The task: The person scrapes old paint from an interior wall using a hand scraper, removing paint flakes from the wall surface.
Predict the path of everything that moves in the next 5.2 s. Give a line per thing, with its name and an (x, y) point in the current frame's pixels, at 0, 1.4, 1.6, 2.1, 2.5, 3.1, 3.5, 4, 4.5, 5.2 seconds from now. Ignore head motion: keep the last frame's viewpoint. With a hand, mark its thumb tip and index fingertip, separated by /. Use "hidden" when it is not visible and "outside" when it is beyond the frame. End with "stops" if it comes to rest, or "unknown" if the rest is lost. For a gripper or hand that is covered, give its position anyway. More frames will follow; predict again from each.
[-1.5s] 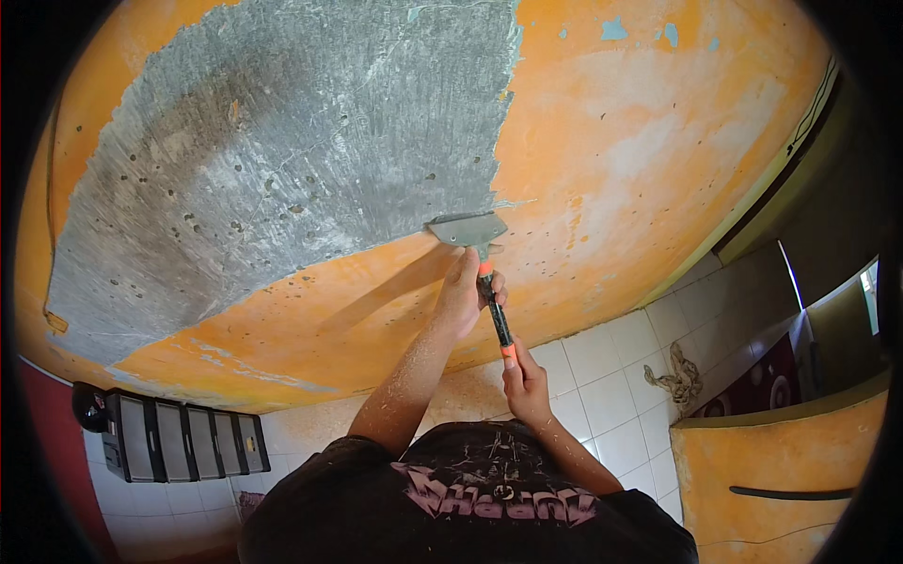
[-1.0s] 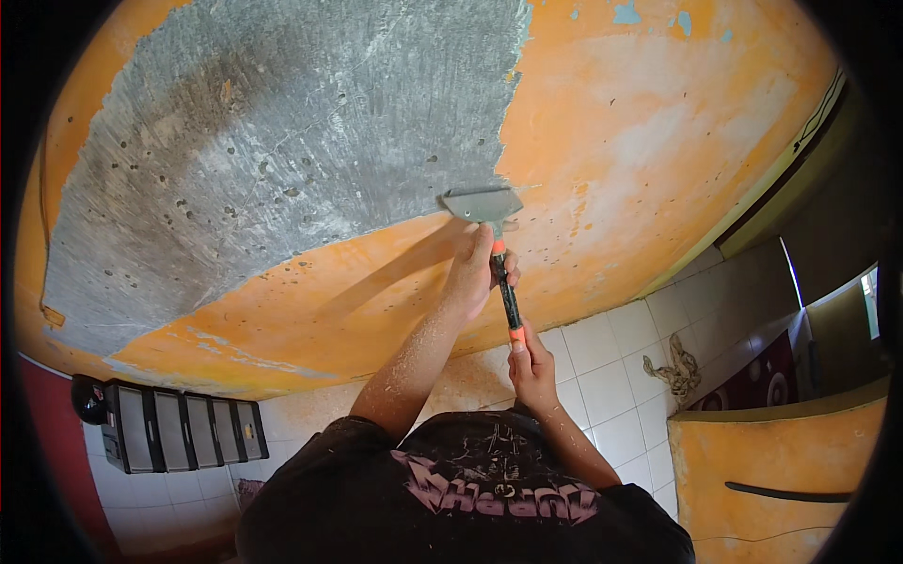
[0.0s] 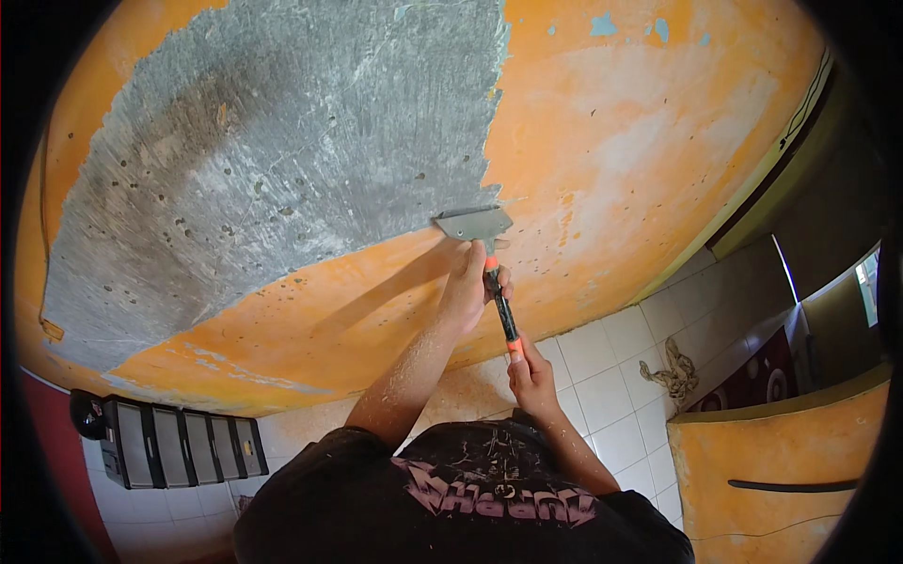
paint scraper with black and orange handle: (495, 282) (495, 268) (498, 266) (503, 261) (506, 253) (498, 272) (502, 256) (513, 224) (515, 219) (512, 192)
left hand: (476, 232)/(495, 251) (465, 222)/(494, 242) (467, 218)/(493, 249) (473, 212)/(502, 238) (479, 207)/(502, 233) (472, 220)/(497, 248) (471, 199)/(496, 231) (481, 165)/(512, 192) (483, 165)/(508, 201) (470, 141)/(506, 183)
right hand: (515, 350)/(514, 326) (518, 339)/(516, 315) (518, 341)/(516, 317) (521, 338)/(518, 315) (526, 332)/(523, 311) (521, 338)/(519, 317) (526, 328)/(519, 312) (536, 315)/(524, 304) (540, 320)/(529, 305) (541, 302)/(528, 289)

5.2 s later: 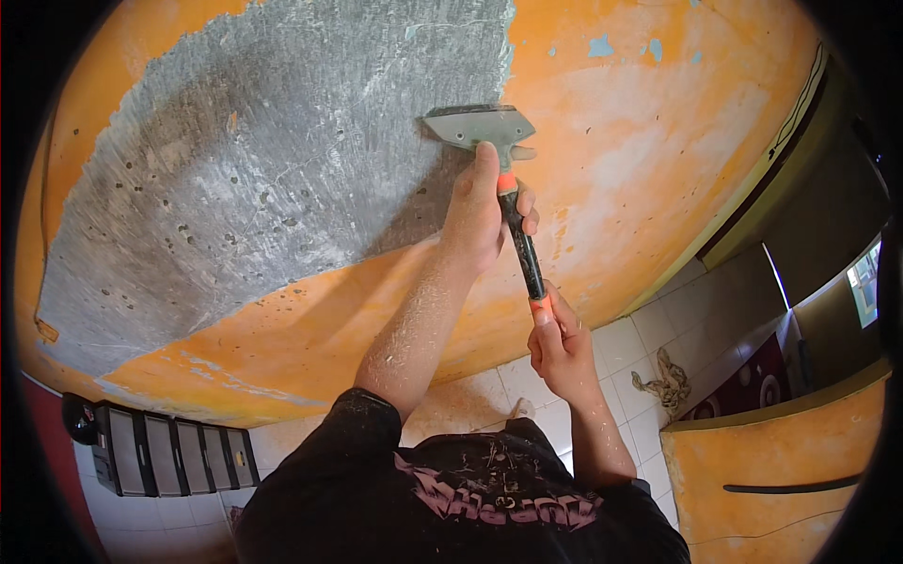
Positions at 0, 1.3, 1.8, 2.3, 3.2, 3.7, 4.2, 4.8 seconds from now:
paint scraper with black and orange handle: (512, 209) (520, 202) (522, 214) (521, 215) (530, 148) (548, 109) (499, 242) (498, 297)
left hand: (473, 160)/(506, 200) (483, 138)/(531, 164) (489, 135)/(525, 170) (483, 132)/(531, 153) (480, 71)/(530, 100) (498, 36)/(533, 82) (465, 186)/(507, 191) (471, 257)/(503, 255)
right hand: (538, 315)/(526, 302) (550, 310)/(534, 305) (563, 304)/(544, 292) (563, 304)/(543, 298) (576, 263)/(553, 266) (593, 236)/(564, 241) (533, 345)/(527, 312) (527, 364)/(525, 339)

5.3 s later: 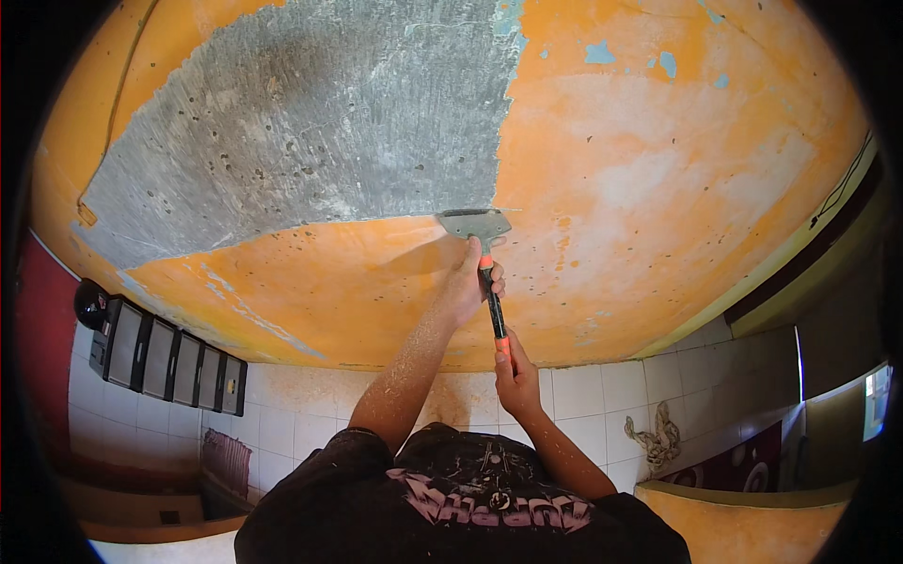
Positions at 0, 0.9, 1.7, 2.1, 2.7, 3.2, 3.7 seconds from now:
paint scraper with black and orange handle: (490, 282) (493, 278) (492, 273) (495, 256) (492, 281) (495, 263) (498, 247)
left hand: (471, 235)/(504, 241) (475, 233)/(507, 242) (474, 224)/(503, 241) (473, 208)/(488, 238) (478, 230)/(494, 259) (475, 207)/(496, 234) (474, 192)/(492, 230)
right hand: (499, 353)/(506, 328) (502, 351)/(508, 326) (501, 345)/(506, 319) (501, 335)/(505, 308) (503, 348)/(506, 324) (506, 334)/(509, 309) (508, 327)/(509, 302)

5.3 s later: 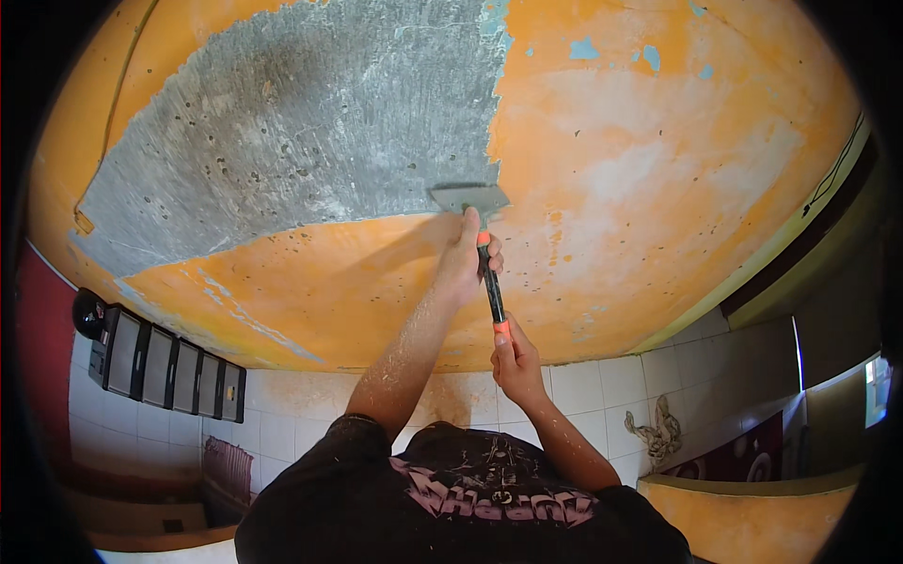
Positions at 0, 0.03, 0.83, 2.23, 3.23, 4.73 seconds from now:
paint scraper with black and orange handle: (487, 261) (490, 265) (490, 256) (492, 232) (501, 185) (486, 208)
left hand: (468, 201)/(493, 228) (470, 206)/(497, 230) (472, 192)/(489, 224) (469, 164)/(489, 202) (478, 121)/(514, 151) (459, 158)/(498, 170)
right hand: (501, 333)/(497, 312) (502, 334)/(500, 312) (503, 331)/(497, 318) (504, 314)/(498, 295) (513, 289)/(502, 270) (501, 317)/(513, 283)

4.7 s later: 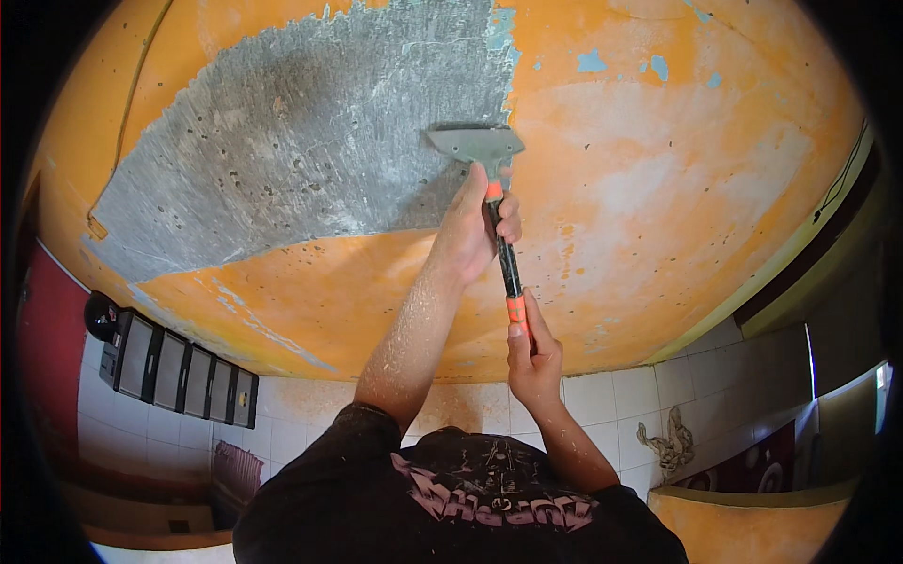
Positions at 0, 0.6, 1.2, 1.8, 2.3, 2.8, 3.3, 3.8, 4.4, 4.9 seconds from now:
paint scraper with black and orange handle: (499, 220) (501, 250) (514, 211) (511, 228) (509, 193) (517, 174) (515, 195) (513, 220) (524, 155) (529, 148)
left hand: (472, 169)/(511, 181) (481, 189)/(514, 202) (486, 149)/(525, 161) (484, 160)/(523, 173) (478, 130)/(512, 155) (483, 109)/(526, 130) (488, 130)/(524, 148) (489, 153)/(521, 175) (487, 85)/(529, 109) (492, 81)/(527, 104)
right hand: (514, 329)/(526, 294) (512, 342)/(524, 311) (526, 323)/(540, 290) (530, 329)/(544, 295) (534, 312)/(548, 273) (536, 306)/(547, 269) (531, 315)/(544, 277) (529, 330)/(542, 293) (545, 290)/(554, 252) (551, 289)/(559, 251)

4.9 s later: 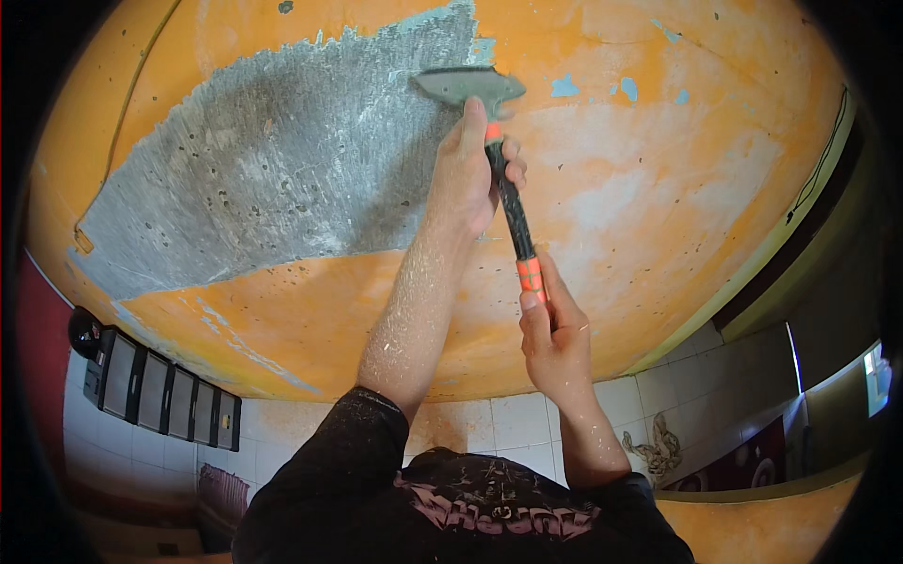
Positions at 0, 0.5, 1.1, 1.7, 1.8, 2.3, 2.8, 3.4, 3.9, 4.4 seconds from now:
paint scraper with black and orange handle: (501, 171) (490, 194) (499, 151) (509, 154) (492, 174) (498, 144) (503, 103) (514, 127) (505, 157) (485, 176)
left hand: (467, 107)/(499, 129) (462, 117)/(502, 134) (464, 77)/(503, 98) (471, 82)/(507, 104) (469, 87)/(503, 109) (472, 69)/(502, 92) (473, 31)/(509, 57) (474, 53)/(511, 80) (473, 84)/(508, 105) (455, 107)/(494, 130)
right hand: (525, 303)/(532, 267) (521, 313)/(525, 278) (527, 284)/(530, 245) (534, 286)/(535, 248) (531, 289)/(532, 250) (533, 271)/(533, 233) (538, 243)/(536, 204) (542, 262)/(541, 220) (530, 280)/(532, 240) (510, 296)/(517, 259)

